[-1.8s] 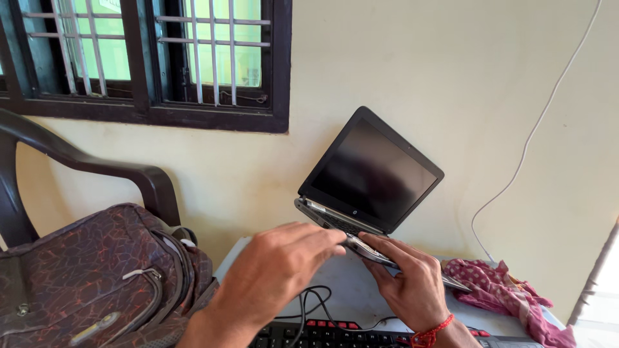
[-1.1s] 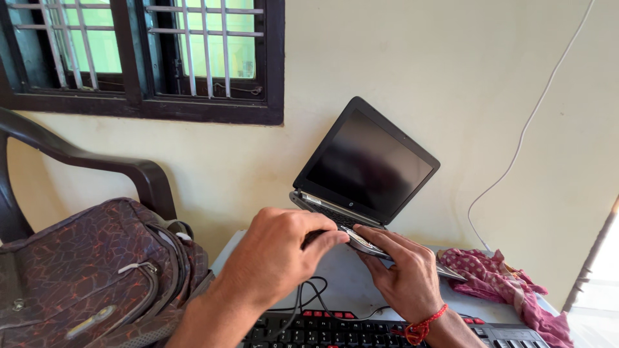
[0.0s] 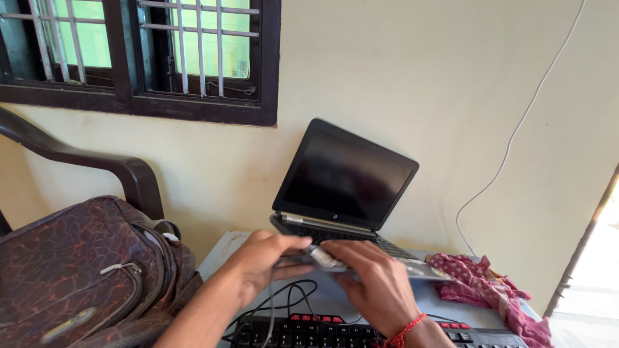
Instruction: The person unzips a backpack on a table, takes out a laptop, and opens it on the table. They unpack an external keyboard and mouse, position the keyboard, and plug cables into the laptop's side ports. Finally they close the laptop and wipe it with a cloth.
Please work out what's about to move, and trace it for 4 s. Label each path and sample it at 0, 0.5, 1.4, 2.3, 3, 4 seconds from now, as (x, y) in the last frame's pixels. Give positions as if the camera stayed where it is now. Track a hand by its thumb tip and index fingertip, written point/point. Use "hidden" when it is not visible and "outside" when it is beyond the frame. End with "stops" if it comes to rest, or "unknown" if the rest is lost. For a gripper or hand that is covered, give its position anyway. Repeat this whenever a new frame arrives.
black and grey HP laptop with stickers: (340, 211) (337, 219) (346, 223) stops
dark patterned backpack: (87, 276) (87, 276) (87, 276) (87, 276) (87, 276) (27, 318)
black keyboard USB cable: (272, 300) (225, 276) hidden hidden hidden hidden
left hand: (308, 239)/(310, 246) (276, 261)/(274, 267) (285, 262)/(273, 250) (293, 266)/(276, 248) (290, 259)/(277, 245) (142, 261)/(150, 244)
right hand: (334, 278)/(325, 243) (383, 269)/(405, 248) (385, 294)/(416, 256) (370, 208)/(383, 176) (346, 261)/(344, 230) (181, 296)/(155, 284)

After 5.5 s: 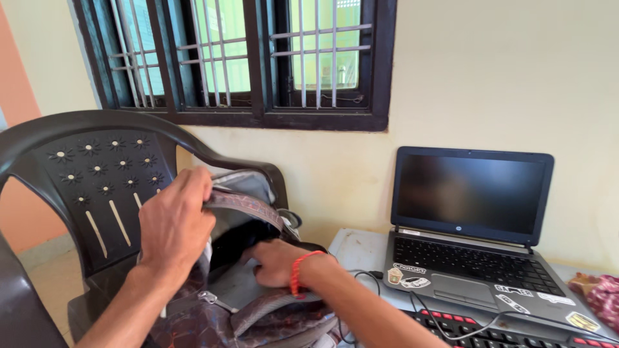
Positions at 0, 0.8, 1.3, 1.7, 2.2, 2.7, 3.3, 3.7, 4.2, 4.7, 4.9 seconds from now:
dark patterned backpack: (237, 276) (235, 267) (228, 272) (229, 284) (234, 263) stops
black wired mouse: hidden hidden hidden (373, 226) (528, 195) (596, 258) outside outside outside outside outside
black mouse USB cable: hidden hidden hidden (325, 232) (384, 222) (584, 208) outside outside (567, 340) (565, 329) (550, 313)
left hand: (199, 206)/(202, 191) (195, 217)/(200, 213) (197, 219)/(201, 211) (240, 231)/(246, 209) (346, 256)/(337, 262) (546, 200)/(538, 207) outside/(531, 336) outside (504, 295)/(487, 309) (495, 304)/(485, 314) (502, 304)/(494, 300)
right hand: (265, 275)/(245, 266) (253, 258)/(254, 245) (248, 263)/(251, 241) (367, 229)/(368, 222) (555, 187)/(531, 186) (585, 242)/(578, 237) outside outside outside outside outside

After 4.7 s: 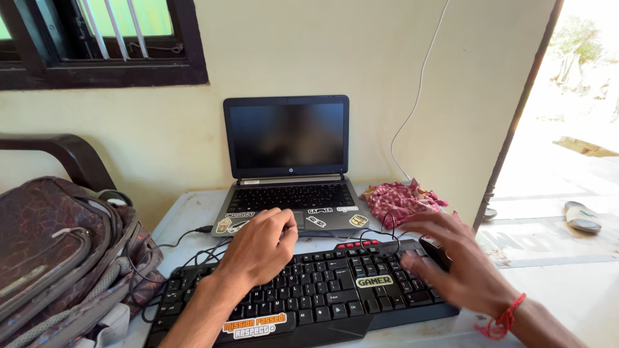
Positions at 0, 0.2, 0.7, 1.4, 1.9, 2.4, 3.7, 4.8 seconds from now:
black and grey HP laptop with stickers: (291, 172) (291, 172) (291, 172) (291, 172) (291, 172) (275, 166) (267, 161) (252, 139)
black mouse USB cable: (339, 236) (331, 227) (315, 206) (205, 184) (222, 228) (230, 224) (197, 216) (212, 188)
left hand: (291, 230)/(287, 240) (297, 229)/(296, 227) (318, 210)/(319, 203) (180, 179)/(164, 197) (196, 176)/(201, 179) (199, 202)/(206, 204) (205, 190)/(214, 196) (214, 168)/(218, 177)
right hand: (404, 262)/(402, 230) (388, 305)/(376, 246) (320, 222)/(324, 219) (396, 185)/(400, 196) (389, 188)/(394, 206) (310, 191)/(334, 175) (236, 225)/(227, 201) (247, 199)/(237, 174)

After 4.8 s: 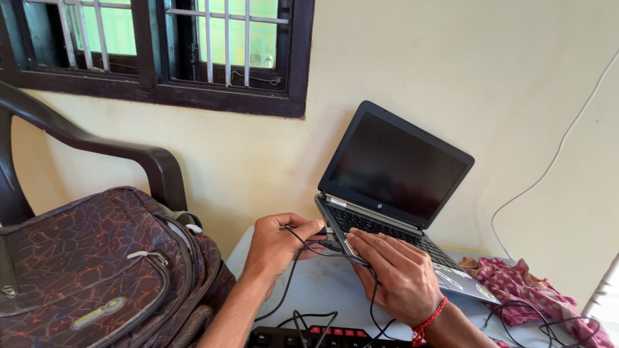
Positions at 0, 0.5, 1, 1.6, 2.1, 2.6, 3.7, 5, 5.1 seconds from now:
black mouse USB cable: (311, 244) (308, 250) (307, 253) (308, 245) (305, 243) (303, 242) (300, 244) (286, 259) (287, 259)
left hand: (319, 221)/(319, 231) (322, 226)/(319, 236) (323, 231)/(321, 235) (319, 231)/(315, 246) (317, 234)/(310, 253) (319, 237)/(313, 255) (318, 240)/(311, 257) (314, 242)/(317, 239) (315, 243)/(318, 239)
right hand: (356, 267)/(352, 237) (353, 267)/(349, 237) (351, 271)/(347, 243) (353, 269)/(347, 242) (352, 274)/(342, 249) (354, 273)/(342, 248) (349, 273)/(339, 251) (346, 270)/(342, 245) (347, 270)/(341, 245)

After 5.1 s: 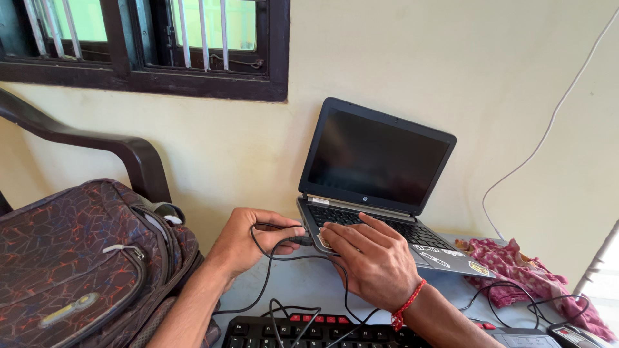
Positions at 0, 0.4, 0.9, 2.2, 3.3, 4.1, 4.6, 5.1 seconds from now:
black and grey HP laptop with stickers: (371, 194) (374, 195) (375, 197) (371, 194) (372, 189) (366, 185) (366, 181) (365, 180)
black mouse USB cable: (269, 249) (269, 250) (271, 251) (281, 239) (290, 232) (276, 244) (269, 246) (269, 243)
left hand: (297, 231)/(301, 228) (299, 232)/(304, 227) (301, 233)/(307, 225) (297, 221)/(300, 233) (304, 210)/(303, 225) (306, 219)/(306, 209) (308, 221)/(313, 215) (309, 222)/(312, 216)
right hand: (331, 258)/(324, 233) (331, 257)/(324, 234) (330, 257)/(324, 235) (336, 256)/(323, 236) (334, 246)/(328, 229) (340, 242)/(335, 223) (346, 241)/(344, 220) (343, 242)/(342, 222)

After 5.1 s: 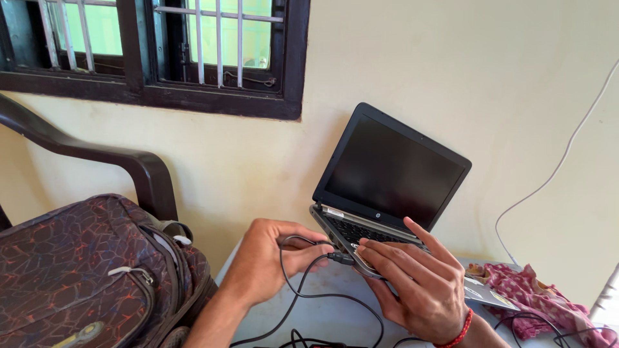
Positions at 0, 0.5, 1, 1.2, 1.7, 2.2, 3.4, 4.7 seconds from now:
black and grey HP laptop with stickers: (387, 208) (386, 210) (385, 213) (386, 215) (380, 200) (382, 203) (382, 202) (403, 227)
black mouse USB cable: (286, 271) (283, 273) (283, 273) (283, 273) (293, 260) (295, 270) (301, 276) outside
left hand: (328, 250)/(330, 243) (324, 249)/(329, 244) (326, 253)/(328, 249) (326, 254)/(328, 250) (335, 257)/(332, 240) (340, 258)/(342, 240) (338, 248)/(331, 228) outside/(511, 339)
right hand: (364, 273)/(363, 252) (361, 276)/(359, 254) (360, 280)/(354, 257) (360, 281)/(354, 257) (369, 276)/(370, 254) (373, 274)/(376, 258) (375, 270)/(381, 251) (489, 341)/(465, 294)

